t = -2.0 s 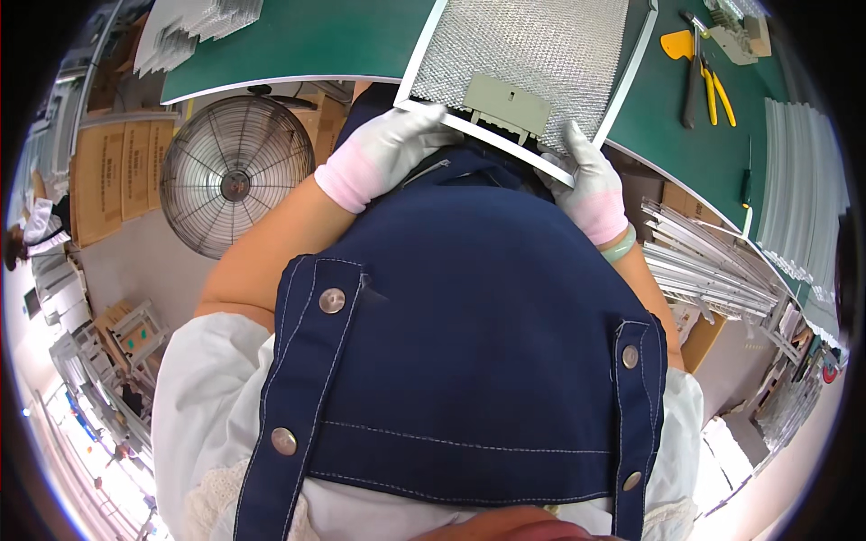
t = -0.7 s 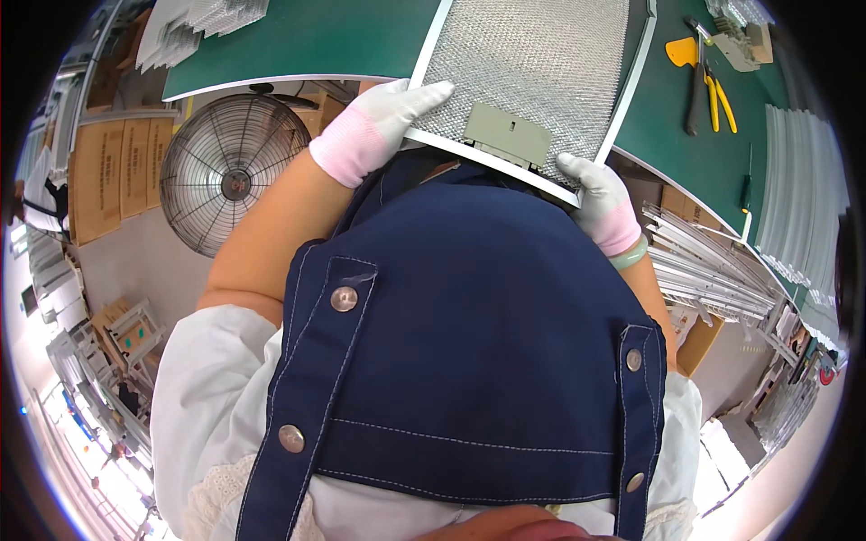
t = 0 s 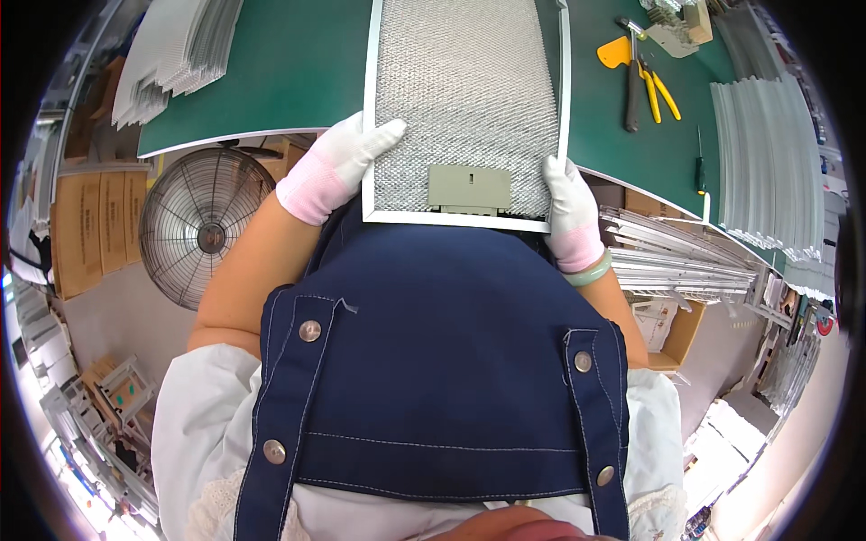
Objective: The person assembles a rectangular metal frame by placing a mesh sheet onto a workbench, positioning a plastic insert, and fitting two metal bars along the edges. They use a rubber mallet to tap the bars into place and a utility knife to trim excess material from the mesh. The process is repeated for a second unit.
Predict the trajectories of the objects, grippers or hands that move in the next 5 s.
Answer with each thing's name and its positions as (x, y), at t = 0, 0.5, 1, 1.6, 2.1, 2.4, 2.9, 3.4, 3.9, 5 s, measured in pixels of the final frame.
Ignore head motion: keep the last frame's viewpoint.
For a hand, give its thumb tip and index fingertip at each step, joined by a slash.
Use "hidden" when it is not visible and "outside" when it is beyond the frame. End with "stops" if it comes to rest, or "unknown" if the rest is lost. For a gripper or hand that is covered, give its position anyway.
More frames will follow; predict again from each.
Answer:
metal-framed mesh filter with plastic latch: (467, 97) (466, 96) (471, 59) (488, 26) (540, 154) (528, 177) (574, 180) (542, 184) (523, 178) (490, 168)
left hand: (405, 125)/(416, 120) (403, 108)/(409, 102) outside outside (375, 249)/(389, 223) (632, 104)/(653, 66) (667, 157)/(632, 104) (669, 161)/(644, 123) (595, 100)/(562, 63) (478, 51)/(456, 30)
right hand: (549, 157)/(530, 153) (543, 160)/(527, 164) (548, 166)/(533, 147) (580, 160)/(564, 123) (663, 186)/(649, 159) (669, 178)/(647, 148) (720, 184)/(707, 168) (685, 148)/(692, 156) (637, 114)/(650, 125) (560, 67)/(581, 70)

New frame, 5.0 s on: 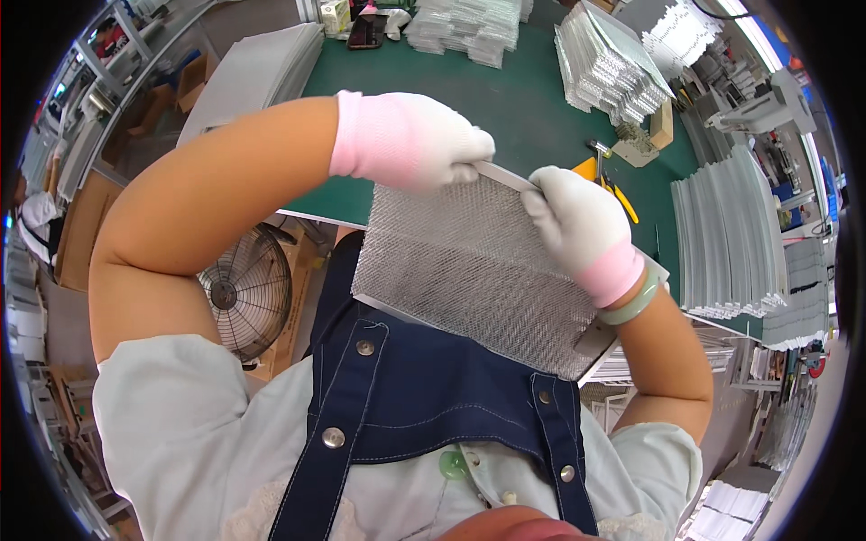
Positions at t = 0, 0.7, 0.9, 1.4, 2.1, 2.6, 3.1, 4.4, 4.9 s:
metal-framed mesh filter with plastic latch: (474, 264) (517, 233) (529, 167) (563, 128) (563, 126) (535, 107) (535, 100) (516, 185) (522, 185)
left hand: (472, 185)/(460, 168) (397, 267)/(377, 241) (470, 220)/(453, 205) (455, 178)/(459, 163) (452, 188)/(455, 172) (512, 12)/(504, 13) (494, 22)/(493, 11) (504, 79)/(487, 50) (504, 96)/(504, 53)
right hand: (522, 195)/(538, 195) (587, 216)/(590, 215) (631, 166)/(625, 165) (530, 229)/(531, 205) (520, 234)/(522, 218) (670, 99)/(670, 81) (638, 100)/(661, 53) (614, 148)/(617, 133) (624, 160)/(628, 142)

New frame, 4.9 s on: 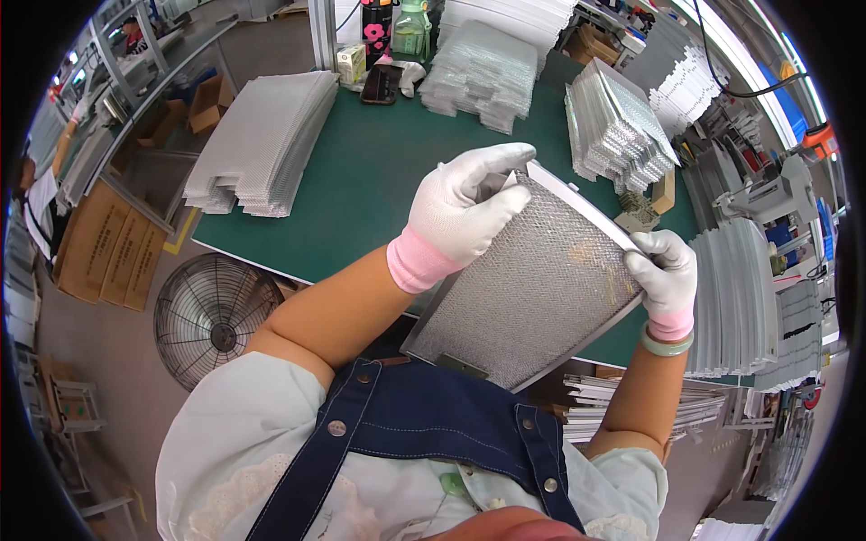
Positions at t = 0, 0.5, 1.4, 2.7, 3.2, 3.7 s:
metal-framed mesh filter with plastic latch: (528, 287) (526, 287) (507, 289) (507, 181) (522, 190) (514, 189)
black-handled mallet: hidden hidden hidden (618, 251) (601, 249) (660, 295)
left hand: (521, 201)/(525, 153) (512, 196)/(509, 152) (517, 213)/(509, 156) (599, 297)/(603, 250) (583, 297)/(580, 268) (574, 297)/(572, 265)
right hand: (627, 258)/(634, 239) (620, 256)/(627, 234) (544, 210)/(558, 187) (572, 295)/(584, 270) (589, 260)/(600, 265) (655, 317)/(661, 299)

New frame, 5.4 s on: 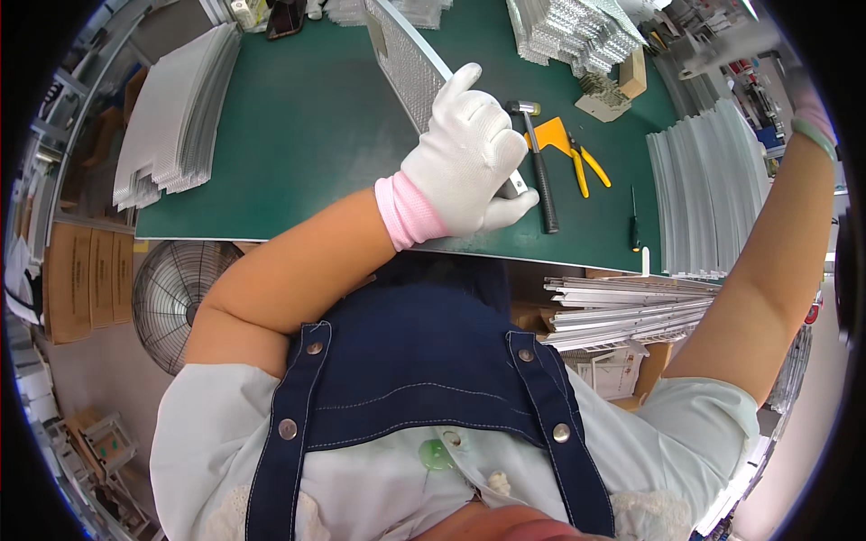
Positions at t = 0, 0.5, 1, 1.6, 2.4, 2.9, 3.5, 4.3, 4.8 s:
metal-framed mesh filter with plastic latch: (415, 81) (438, 82) (438, 82) (438, 85) (440, 85) (368, 198) (524, 320) (518, 320) (531, 270)
orange power driver with grey feeder: hidden hidden (706, 71) (650, 44) (664, 61) (685, 94) (608, 90) (542, 111) (664, 102)
left hand: (517, 195)/(506, 159) (556, 182)/(541, 142) (560, 183)/(545, 144) (551, 181)/(570, 135) (550, 178)/(548, 142) (342, 105)/(315, 101) (445, 283)/(455, 266) (460, 309)/(460, 301) (507, 229)/(500, 210)

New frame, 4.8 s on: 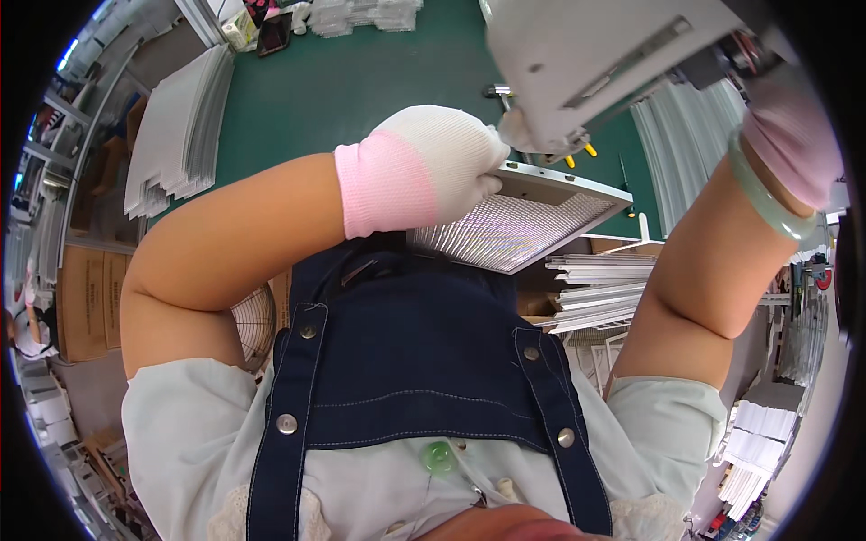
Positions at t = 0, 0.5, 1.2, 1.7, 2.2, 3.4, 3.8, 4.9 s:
metal-framed mesh filter with plastic latch: (511, 223) (510, 222) (505, 228) (500, 228) (311, 85) (324, 101) (352, 145) (370, 143)
black-handled mallet: (503, 100) (503, 100) (503, 100) (503, 100) (503, 100) (514, 64) (484, 101) (489, 93)
orange power driver with grey feeder: (622, 54) (620, 36) (572, 49) (554, 47) (705, 19) (744, 37) stops
left hand: (481, 185)/(474, 171) (500, 174)/(478, 163) (506, 181)/(488, 162) (496, 176)/(484, 158) (133, 207)/(146, 191) (264, 188)/(257, 164) (377, 251)/(385, 208) (312, 183)/(315, 186)

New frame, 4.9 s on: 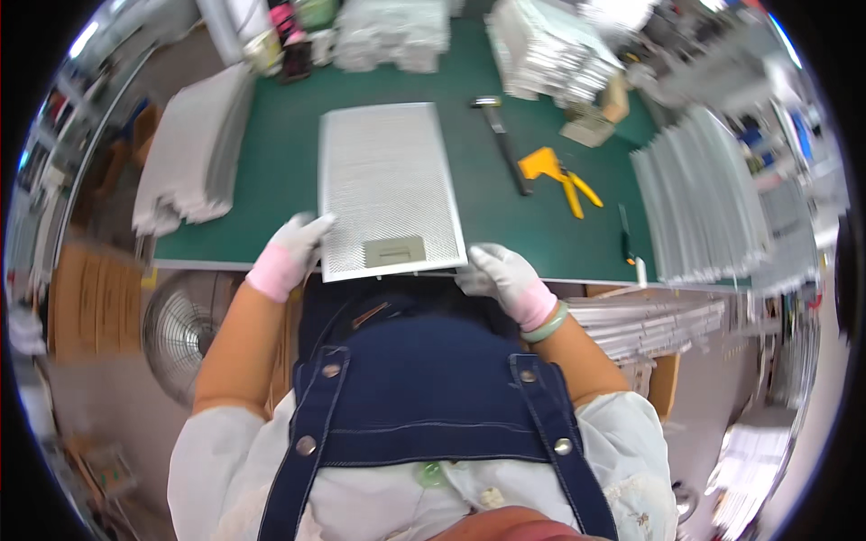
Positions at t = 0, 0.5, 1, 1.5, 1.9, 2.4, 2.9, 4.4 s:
metal-framed mesh filter with plastic latch: (387, 187) (700, 193) (739, 180) hidden hidden hidden hidden hidden
notched silver mesh sheet: hidden hidden (191, 134) (191, 134) (168, 152) (143, 127) (393, 164) (395, 166)
thin see-through mesh sheet: hidden hidden (385, 18) (385, 18) (385, 18) (385, 18) (385, 18) outside
left hand: (329, 224)/(329, 225) (482, 318)/(489, 287) (439, 256)/(439, 240) (153, 189)/(140, 179) (148, 221)/(135, 195) (125, 180)/(120, 170) (368, 117)/(347, 115) outside
right hand: (474, 249)/(460, 253) (744, 290)/(758, 271) (768, 221)/(767, 219) (497, 253)/(499, 233) (491, 252)/(492, 230) (491, 245)/(493, 221) (436, 221)/(434, 180) (434, 222)/(433, 181)

